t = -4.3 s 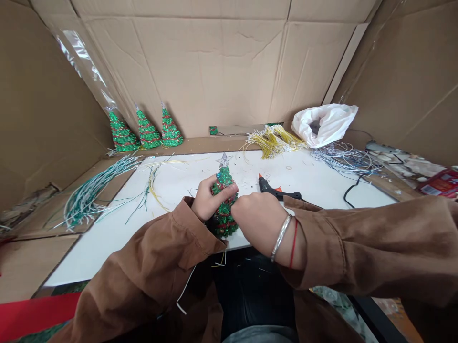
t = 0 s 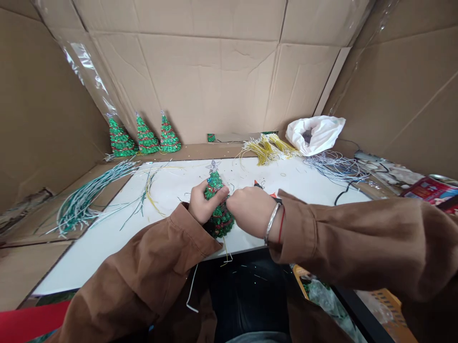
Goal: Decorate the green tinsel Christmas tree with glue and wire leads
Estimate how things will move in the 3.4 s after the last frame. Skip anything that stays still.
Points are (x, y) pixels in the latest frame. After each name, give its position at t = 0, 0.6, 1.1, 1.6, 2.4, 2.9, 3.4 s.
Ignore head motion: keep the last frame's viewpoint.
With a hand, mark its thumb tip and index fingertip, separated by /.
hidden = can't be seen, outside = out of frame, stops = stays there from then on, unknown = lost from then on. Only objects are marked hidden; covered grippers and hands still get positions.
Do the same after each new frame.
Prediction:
green Christmas tree with star: (217, 205) (219, 205) (220, 205) (223, 210) (212, 200) (212, 195) (212, 195)
left hand: (228, 187)/(225, 190) (231, 190)/(229, 193) (231, 190)/(228, 193) (234, 197)/(233, 198) (223, 184)/(223, 188) (193, 174)/(213, 168) (153, 183)/(150, 181)

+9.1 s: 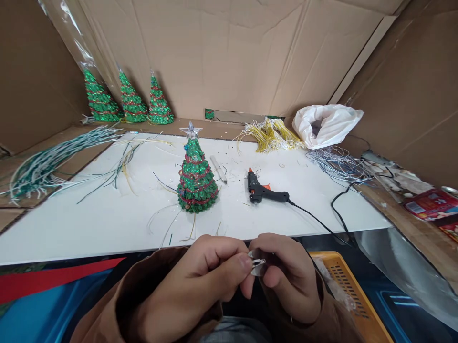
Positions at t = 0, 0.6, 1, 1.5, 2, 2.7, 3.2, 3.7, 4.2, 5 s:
red thread snips: (258, 263) (259, 267) (261, 269) (259, 266) (258, 265) (256, 267) (256, 269) (259, 269) (258, 236) (237, 208)
yellow and white wire lead: (255, 262) (256, 265) (259, 268) (258, 265) (257, 263) (254, 269) (254, 270) (257, 269) (233, 259) (260, 256)
left hand: (261, 255)/(245, 300) (267, 261)/(242, 300) (266, 263)/(252, 304) (271, 277)/(259, 303) (265, 265)/(256, 294) (258, 263)/(244, 307) (260, 271)/(244, 310) (259, 266)/(257, 302) (235, 251)/(229, 284) (252, 257)/(252, 277)
right hand: (264, 284)/(247, 263) (267, 286)/(248, 269) (269, 289)/(248, 267) (265, 286)/(247, 266) (266, 283)/(245, 263) (262, 287)/(246, 267) (264, 287)/(247, 269) (266, 286)/(248, 271) (258, 240)/(247, 228) (273, 252)/(272, 259)

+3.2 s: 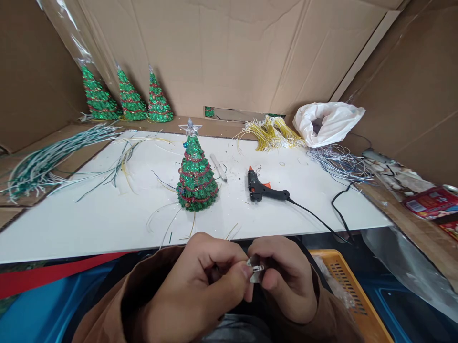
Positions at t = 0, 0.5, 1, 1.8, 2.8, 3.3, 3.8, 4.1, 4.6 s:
green Christmas tree with star: (195, 173) (195, 173) (195, 173) (195, 173) (195, 173) (195, 173) (195, 173) (195, 183) (198, 191)
red thread snips: (257, 269) (260, 268) (258, 235) (237, 206) stops
yellow and white wire lead: (255, 269) (258, 268) (233, 258) (261, 255) (278, 229) (300, 221) (280, 175) (267, 169) (278, 166)
left hand: (261, 270)/(245, 309) (260, 265)/(258, 301) (235, 250)/(229, 283) (253, 256)/(252, 275) (251, 240)/(248, 265) (247, 238)/(245, 262) (211, 193)/(177, 153) (215, 196)/(199, 172) (213, 206)/(207, 176)
right hand: (265, 286)/(247, 268) (267, 285)/(248, 270) (258, 238)/(247, 227) (274, 251)/(273, 258) (294, 224)/(284, 229) (263, 225)/(255, 231) (228, 182)/(225, 188) (214, 178)/(210, 182) (212, 182)/(208, 189)

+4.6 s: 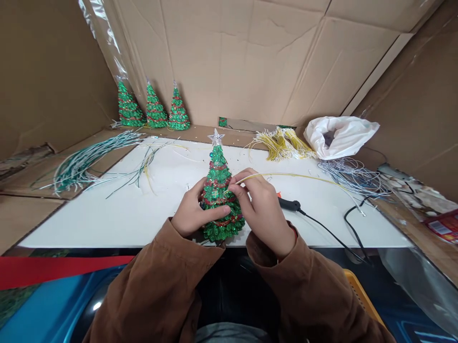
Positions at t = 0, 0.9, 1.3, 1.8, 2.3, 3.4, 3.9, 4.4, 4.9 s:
green Christmas tree with star: (220, 193) (220, 196) (216, 193) (216, 193) (219, 195) (201, 190) (204, 190) (211, 191) (211, 196)
yellow and white wire lead: (293, 175) (294, 200) (268, 204) (265, 216) (262, 206) (203, 211) (203, 208) (210, 217) (209, 226)
left hand: (231, 209)/(224, 181) (232, 211)/(227, 182) (230, 205)/(224, 179) (229, 207)/(224, 180) (231, 210)/(226, 181) (182, 168)/(212, 172) (188, 169)/(209, 171) (201, 175)/(220, 179) (204, 178)/(222, 181)
right hand: (232, 186)/(228, 192) (225, 192)/(222, 197) (229, 194)/(217, 193) (221, 194)/(221, 192) (223, 192)/(221, 194) (237, 201)/(229, 198) (224, 207)/(214, 197) (224, 210)/(219, 213) (219, 224)/(221, 238)

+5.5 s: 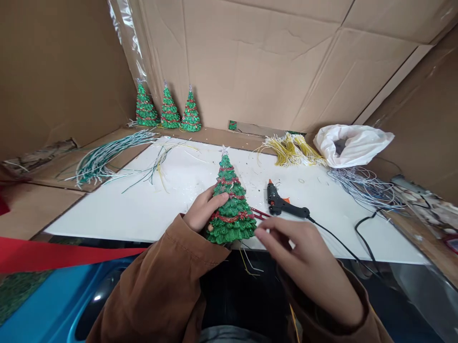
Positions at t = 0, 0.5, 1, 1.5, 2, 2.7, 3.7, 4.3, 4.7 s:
black hot glue gun: (282, 204) (282, 204) (280, 202) (279, 200) (289, 211) (277, 222) (274, 222) stops
right hand: (256, 233)/(257, 243) (237, 185)/(234, 189) (248, 180)/(242, 182) (294, 213)/(282, 202) (288, 212)/(283, 208) (272, 212)/(279, 222) (273, 212)/(280, 226) stops

